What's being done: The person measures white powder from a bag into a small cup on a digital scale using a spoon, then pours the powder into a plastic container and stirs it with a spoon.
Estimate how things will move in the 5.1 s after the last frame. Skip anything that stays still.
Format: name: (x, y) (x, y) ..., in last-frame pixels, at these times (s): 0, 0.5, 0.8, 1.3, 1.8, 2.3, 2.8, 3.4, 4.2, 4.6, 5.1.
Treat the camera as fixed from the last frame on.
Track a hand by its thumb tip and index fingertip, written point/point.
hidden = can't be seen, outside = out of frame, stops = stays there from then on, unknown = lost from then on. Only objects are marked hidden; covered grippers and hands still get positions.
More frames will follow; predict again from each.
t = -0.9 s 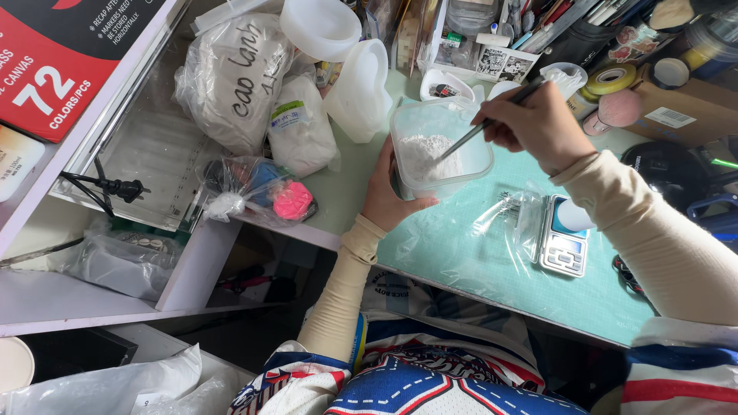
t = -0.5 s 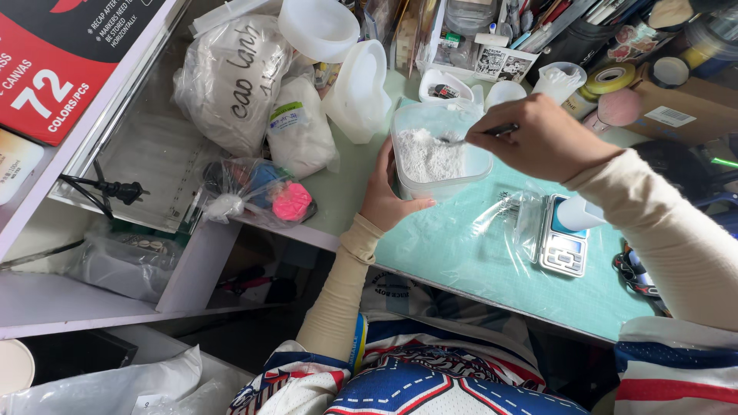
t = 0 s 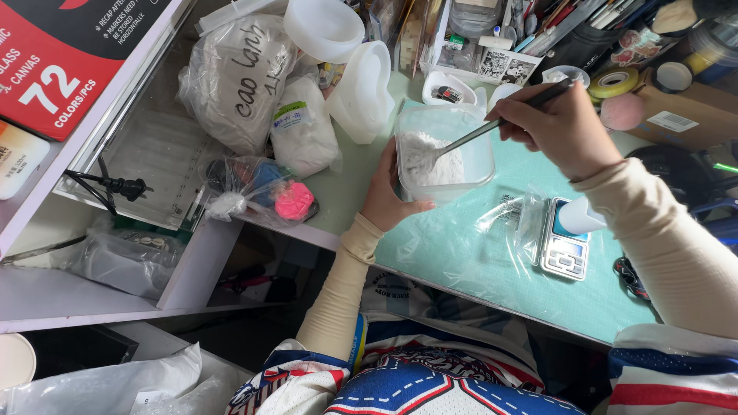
metal spoon: (490, 124) (459, 162) (462, 146) (463, 136) (483, 138) (491, 117) (482, 141) (463, 150) (466, 139) (457, 147) (479, 143)
left hand: (433, 207)/(401, 134) (429, 211)/(404, 135) (431, 211)/(405, 135) (433, 211)/(402, 136) (442, 216)/(406, 135) (446, 216)/(405, 135) (447, 217)/(411, 135) (445, 213)/(407, 136) stops
right hand: (497, 110)/(487, 115) (459, 172)/(447, 165) (468, 160)/(454, 153) (472, 146)/(456, 139) (479, 138)/(474, 135) (498, 110)/(494, 109) (479, 133)/(474, 139) (457, 156)/(453, 149) (466, 154)/(456, 148) (461, 156)/(455, 151) (468, 144)/(467, 145)

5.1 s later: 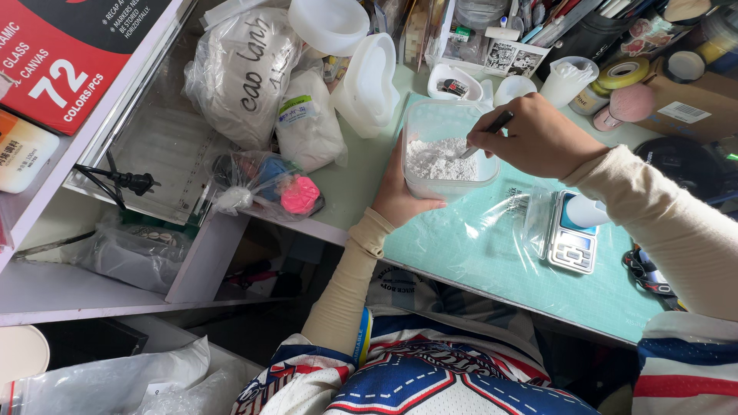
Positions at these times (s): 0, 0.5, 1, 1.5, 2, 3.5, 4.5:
metal spoon: (484, 136) (487, 125) (501, 112) (493, 143) (503, 115) (466, 145) (494, 107)
right hand: (473, 137)/(473, 138) (489, 109)/(480, 116) (505, 99)/(503, 96) (490, 141)/(484, 137) (512, 120)/(504, 109) (476, 148)/(465, 143) (505, 96)/(497, 103)

